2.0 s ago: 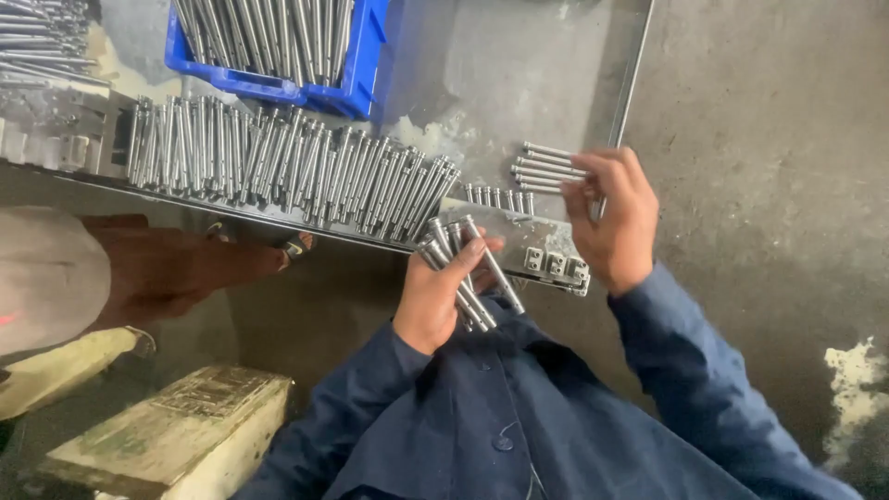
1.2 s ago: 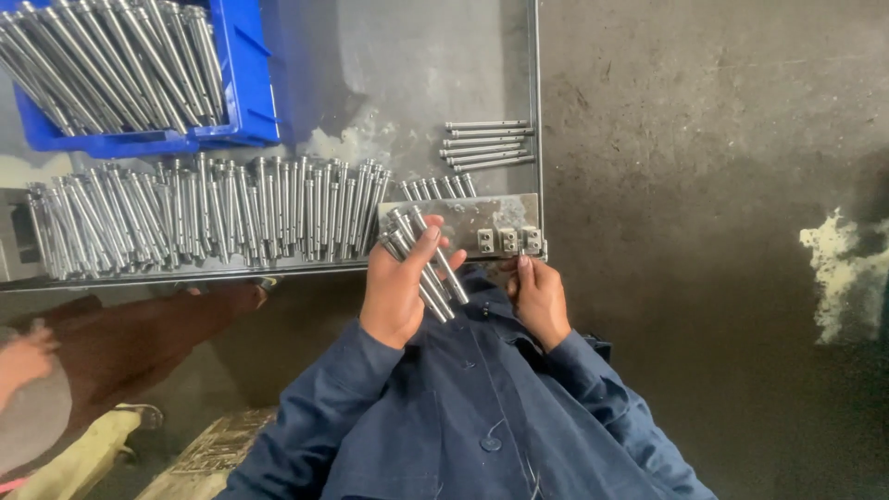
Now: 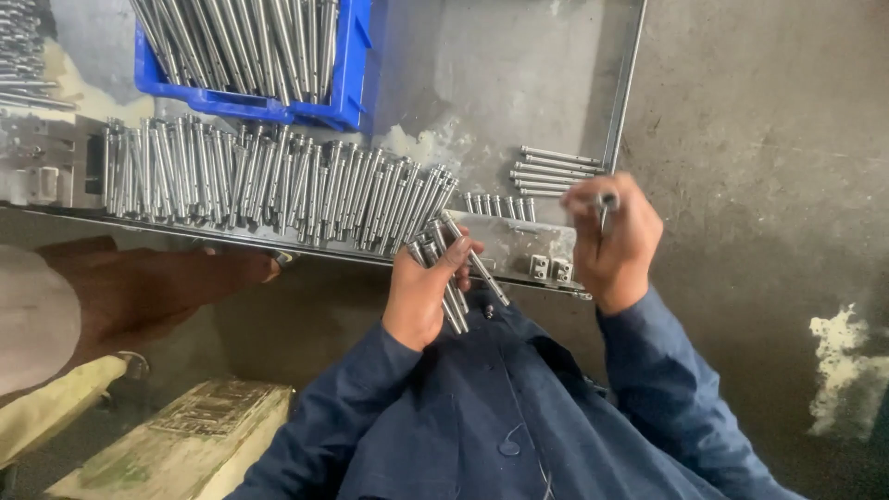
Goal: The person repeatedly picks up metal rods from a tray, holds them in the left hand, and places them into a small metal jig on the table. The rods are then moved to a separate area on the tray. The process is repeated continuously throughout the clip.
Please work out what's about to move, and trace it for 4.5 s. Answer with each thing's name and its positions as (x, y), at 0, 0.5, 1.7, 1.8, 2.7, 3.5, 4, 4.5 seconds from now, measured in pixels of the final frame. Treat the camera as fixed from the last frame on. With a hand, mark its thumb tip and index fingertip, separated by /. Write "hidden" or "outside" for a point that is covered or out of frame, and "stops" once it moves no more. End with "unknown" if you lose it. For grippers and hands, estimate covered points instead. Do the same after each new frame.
first bunch of steel rods: (449, 271) (478, 282) (475, 284) (472, 282) (472, 278) (443, 286) (445, 289) (516, 313)
steel rod: (604, 208) (594, 171) stops
steel rod: hidden (527, 272) (589, 314) (579, 311) (572, 306) (549, 174) (605, 172) (605, 172)
steel rod: hidden hidden hidden hidden hidden hidden (477, 276) (583, 310)
left hand: (472, 241)/(467, 233) (523, 255)/(511, 255) (487, 246)/(481, 247) (481, 245)/(474, 246) (482, 242)/(476, 246) (439, 249)/(440, 264) (466, 249)/(461, 251) (557, 286)/(551, 290)
right hand: (576, 202)/(572, 197) (566, 217)/(559, 216) (608, 302)/(559, 320) (590, 301)/(558, 318) (575, 299)/(546, 309) (517, 176)/(527, 158) (479, 190)/(476, 165) (590, 314)/(564, 324)

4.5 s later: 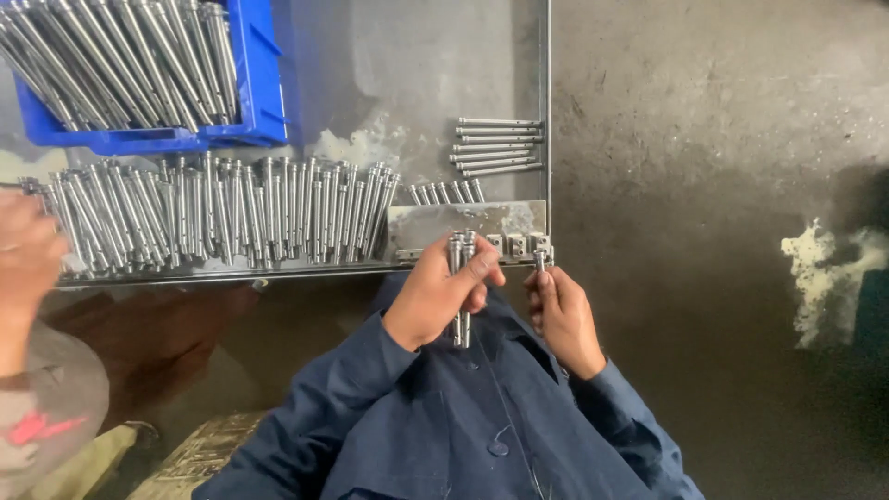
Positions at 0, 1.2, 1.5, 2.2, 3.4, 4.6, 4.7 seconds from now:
first bunch of steel rods: (461, 285) (431, 261) (422, 262) (422, 272) (470, 259) (420, 240) (420, 234)
steel rod: (540, 271) (529, 217) (507, 213) (517, 89) hidden hidden hidden
steel rod: hidden hidden hidden (474, 249) (570, 275) (582, 276) (578, 276)
left hand: (495, 250)/(493, 256) (430, 221)/(427, 217) (424, 222)/(419, 219) (441, 229)/(442, 237) (481, 222)/(488, 216) (428, 203)/(439, 198) (427, 199)/(438, 193)
right hand: (547, 274)/(525, 288) (531, 220)/(550, 218) (505, 212)/(517, 207) (522, 105)/(502, 93) (583, 262)/(547, 292) (586, 266)/(555, 281) (581, 267)/(549, 286)

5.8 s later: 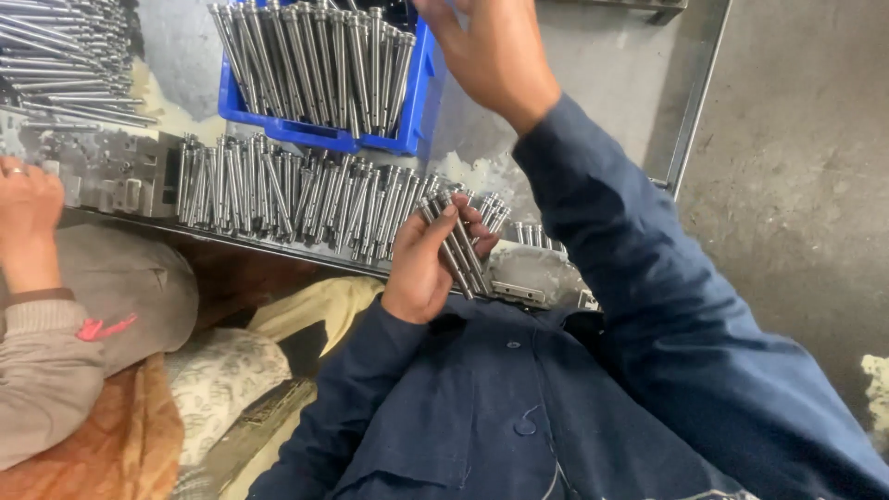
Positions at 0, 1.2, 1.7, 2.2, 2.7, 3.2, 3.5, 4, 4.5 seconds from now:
first bunch of steel rods: (453, 246) (542, 238) (521, 227) (498, 221) (521, 236) (528, 247) (519, 250) (506, 247) (508, 248)
steel rod: hidden (626, 324) (535, 304) (542, 276) (625, 299) (632, 292) (659, 262) (650, 239) (618, 229)
left hand: (455, 209)/(466, 204) (555, 204)/(575, 198) (531, 197)/(544, 189) (510, 189)/(523, 183) (537, 210)/(545, 202) (537, 220)/(544, 212) (527, 221)/(533, 213) (512, 218)/(519, 210) (511, 216)/(520, 213)

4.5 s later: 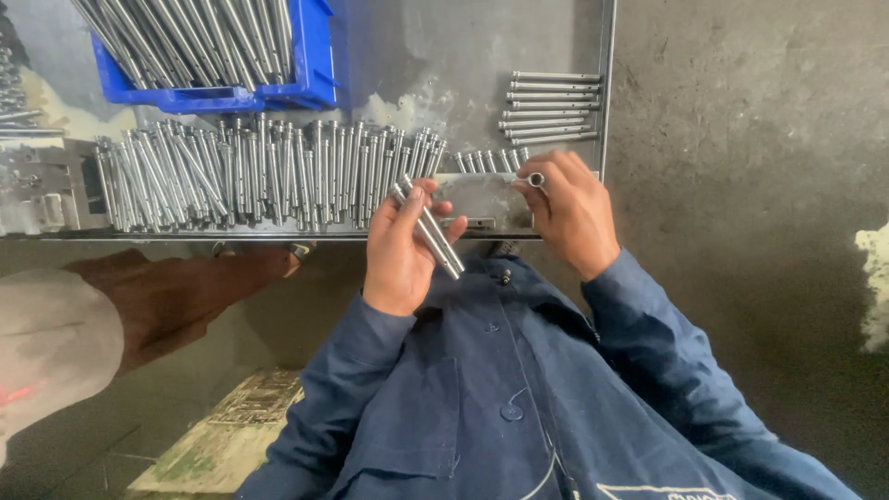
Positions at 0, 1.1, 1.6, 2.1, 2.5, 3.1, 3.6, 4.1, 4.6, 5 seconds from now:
steel rod: (536, 182) (539, 71) stops
steel rod: hidden (583, 239) (597, 246) (561, 183) (536, 183) (535, 46) (552, 63) stops
steel rod: hidden (507, 242) (482, 238) (445, 241) (447, 241) (452, 238) (579, 227) (597, 229) (575, 237) (602, 220)
second bunch of steel rods: hidden hidden hidden (398, 175) (398, 175) (398, 175) (398, 175) (404, 154) (394, 147) (395, 154)
left hand: (421, 193)/(433, 187) (540, 215)/(539, 201) (503, 206)/(506, 197) (469, 201)/(472, 190) (467, 199)/(470, 189) (467, 201)/(478, 191) (456, 183)/(444, 156) (436, 180)/(365, 140) (403, 181)/(368, 146) (394, 184)/(374, 159)
right hand: (518, 181)/(525, 178) (593, 240)/(564, 251) (595, 250)/(573, 254) (543, 182)/(564, 177) (527, 184)/(529, 178) (549, 49)/(550, 33) (577, 239)/(554, 253) (591, 238)/(571, 250) (574, 234)/(545, 254) (587, 227)/(595, 218)

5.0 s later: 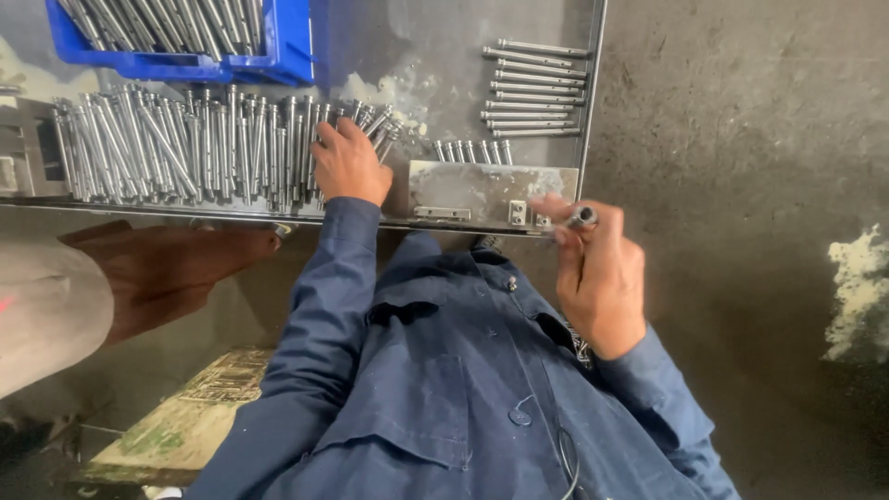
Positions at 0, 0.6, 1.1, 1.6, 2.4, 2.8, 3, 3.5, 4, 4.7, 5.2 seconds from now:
steel rod: (572, 222) (514, 174) (516, 184) (527, 188) (519, 22) (493, 22) stops
second bunch of steel rods: (364, 136) (357, 140) (347, 136) (376, 34) (271, 103) (313, 204) (368, 237) (384, 254) (343, 247) (349, 233) (289, 268)
steel rod: hidden hidden hidden hidden hidden hidden hidden (510, 213) (547, 235) (542, 251) (543, 248)
left hand: (368, 167)/(347, 139) (358, 157)/(344, 129) (369, 154)/(337, 123) (415, 38)/(390, 13) (348, 91)/(338, 73) (422, 182)/(411, 159) (461, 227)/(452, 192) (470, 234)/(463, 212) (437, 216)/(436, 191) (422, 205)/(415, 181) (335, 270)/(323, 257)
right hand: (560, 227)/(570, 218) (501, 174)/(514, 168) (499, 187)/(507, 176) (512, 185)/(508, 182) (526, 35)/(524, 22) (445, 194)/(447, 157) (468, 213)/(459, 179) (514, 210)/(497, 204) (548, 242)/(535, 249) (545, 250)/(527, 259) (546, 240)/(525, 250)

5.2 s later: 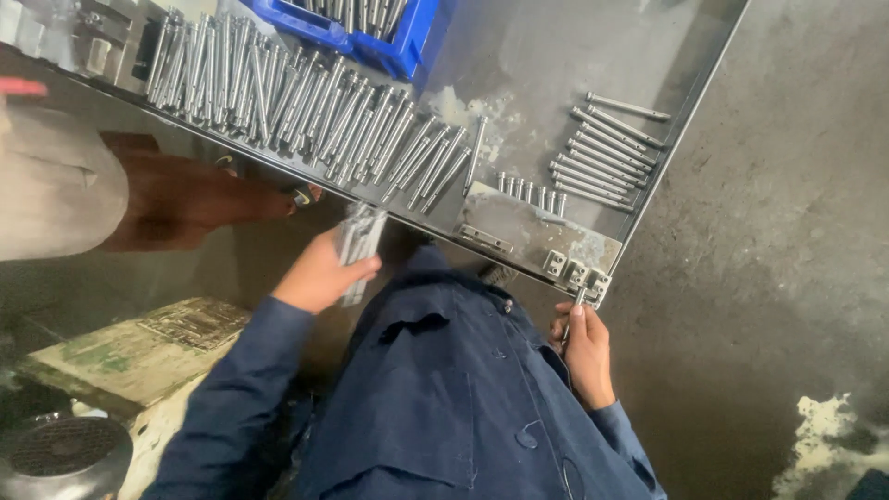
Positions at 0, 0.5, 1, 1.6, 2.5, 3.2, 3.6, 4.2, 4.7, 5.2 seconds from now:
second bunch of steel rods: (358, 250) (350, 258) (343, 265) (428, 216) (432, 234) (431, 244) (425, 241) (411, 239) (406, 248) (483, 251)
steel rod: (574, 314) (571, 299) (579, 302) (583, 290) (628, 238) (578, 299) (620, 252) (628, 220) (612, 88) (627, 104)
left hand: (380, 264)/(370, 248) (96, 361)/(90, 359) (365, 283)/(356, 269) (457, 221)/(456, 220) (462, 237)/(457, 244) (461, 250)/(454, 254) (457, 242)/(452, 246) (443, 240)/(433, 238) (436, 247)/(437, 254) (513, 252)/(497, 230)
right hand: (580, 308)/(555, 309) (572, 294)/(553, 303) (583, 298)/(560, 303) (590, 281)/(564, 294) (634, 234)/(625, 232) (583, 297)/(556, 294) (625, 250)/(634, 251) (622, 219)/(642, 210) (627, 91)/(625, 87) (526, 242)/(534, 210)

